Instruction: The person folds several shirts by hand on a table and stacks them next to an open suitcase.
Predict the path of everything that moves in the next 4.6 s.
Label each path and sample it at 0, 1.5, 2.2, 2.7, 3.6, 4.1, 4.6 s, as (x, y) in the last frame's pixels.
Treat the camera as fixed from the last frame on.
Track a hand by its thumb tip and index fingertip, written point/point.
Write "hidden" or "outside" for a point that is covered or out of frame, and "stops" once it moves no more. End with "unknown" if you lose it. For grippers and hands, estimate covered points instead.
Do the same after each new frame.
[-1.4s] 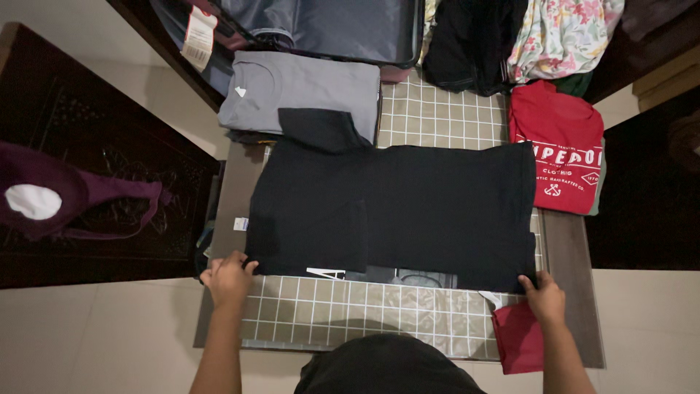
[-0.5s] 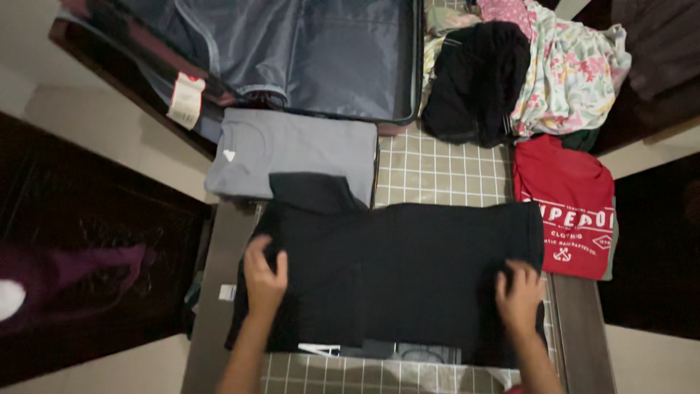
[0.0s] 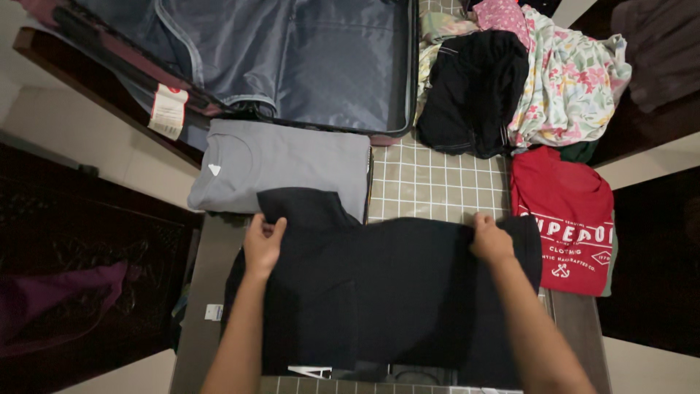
black Nirvana T-shirt: (383, 295) (384, 327) (384, 342) (382, 335) (392, 332) stops
left hand: (285, 221)/(273, 220) (254, 362)/(257, 355) (313, 314)/(307, 287) (374, 332)/(367, 292) (299, 354)/(296, 333) (286, 366)/(289, 336) (291, 382)/(292, 351)
right hand: (478, 242)/(477, 218) (545, 371)/(547, 360) (482, 322)/(486, 301) (424, 318)/(431, 288) (472, 366)/(471, 355) (517, 361)/(513, 346) (519, 368)/(513, 352)

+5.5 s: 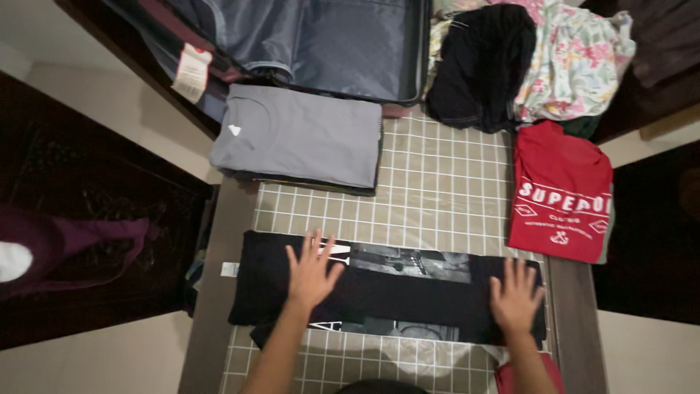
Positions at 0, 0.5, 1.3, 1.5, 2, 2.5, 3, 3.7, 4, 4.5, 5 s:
black Nirvana T-shirt: (388, 290) (398, 287) (397, 284) (395, 284) (400, 279) (404, 286) (395, 286) (396, 285) (396, 285) (344, 281) (334, 269)
left hand: (342, 266)/(331, 235) (349, 274)/(350, 245) (292, 334)/(276, 308) (286, 334)/(278, 315) (280, 255)/(270, 251) (302, 263)/(292, 245) (355, 327)/(366, 291) (368, 321)/(374, 286) (367, 321)/(372, 286) (304, 252)/(331, 253) (324, 263)/(307, 245)
right hand: (493, 278)/(511, 256) (457, 281)/(466, 255) (360, 294)/(353, 280) (310, 318)/(293, 292) (340, 261)/(341, 251) (364, 264)/(372, 250) (523, 297)/(556, 293) (519, 297)/(563, 305) (522, 298)/(550, 305) (401, 283)/(422, 252) (371, 289)/(377, 266)

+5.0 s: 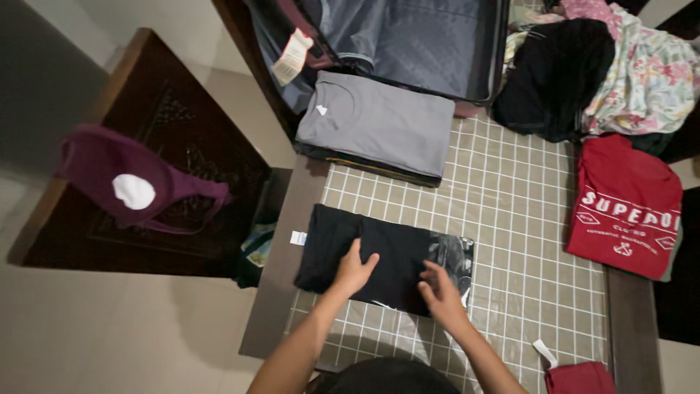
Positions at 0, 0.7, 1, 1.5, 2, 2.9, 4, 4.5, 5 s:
black Nirvana T-shirt: (385, 263) (376, 261) (372, 260) (375, 270) (389, 254) (407, 252) (371, 124) (371, 133) (373, 131)
left hand: (377, 255)/(361, 237) (320, 244)/(312, 236) (383, 273)/(382, 239) (341, 230)/(342, 209) (342, 219)/(336, 205) (356, 241)/(336, 235) (309, 96)/(313, 100) (321, 110)/(311, 112) (325, 105)/(311, 96)
right hand: (420, 286)/(427, 265) (429, 285)/(433, 263) (402, 278)/(410, 247) (435, 253)/(449, 232) (470, 247)/(476, 243) (465, 261)/(481, 254) (457, 135)/(455, 124) (446, 137)/(448, 134) (445, 141)/(453, 132)

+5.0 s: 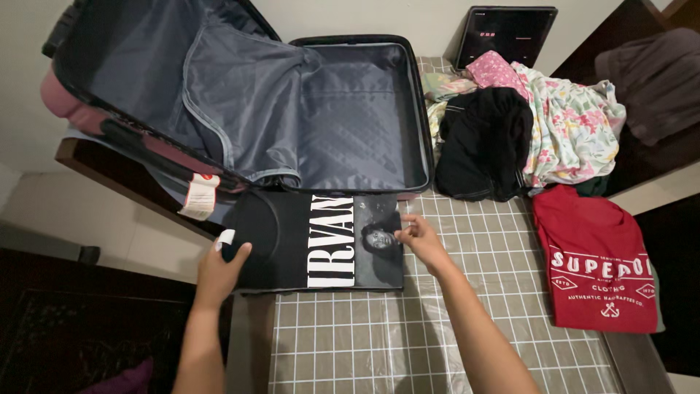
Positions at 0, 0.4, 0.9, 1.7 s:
red T-shirt with white anchor print: (595, 260) (595, 260) (595, 260) (609, 269)
left hand: (249, 243)/(231, 233) (381, 252)/(370, 218) (388, 250)/(375, 220) (425, 379)/(420, 347)
right hand: (395, 234)/(400, 219) (376, 219)/(373, 193) (489, 269)/(498, 256) (599, 301)/(601, 304)

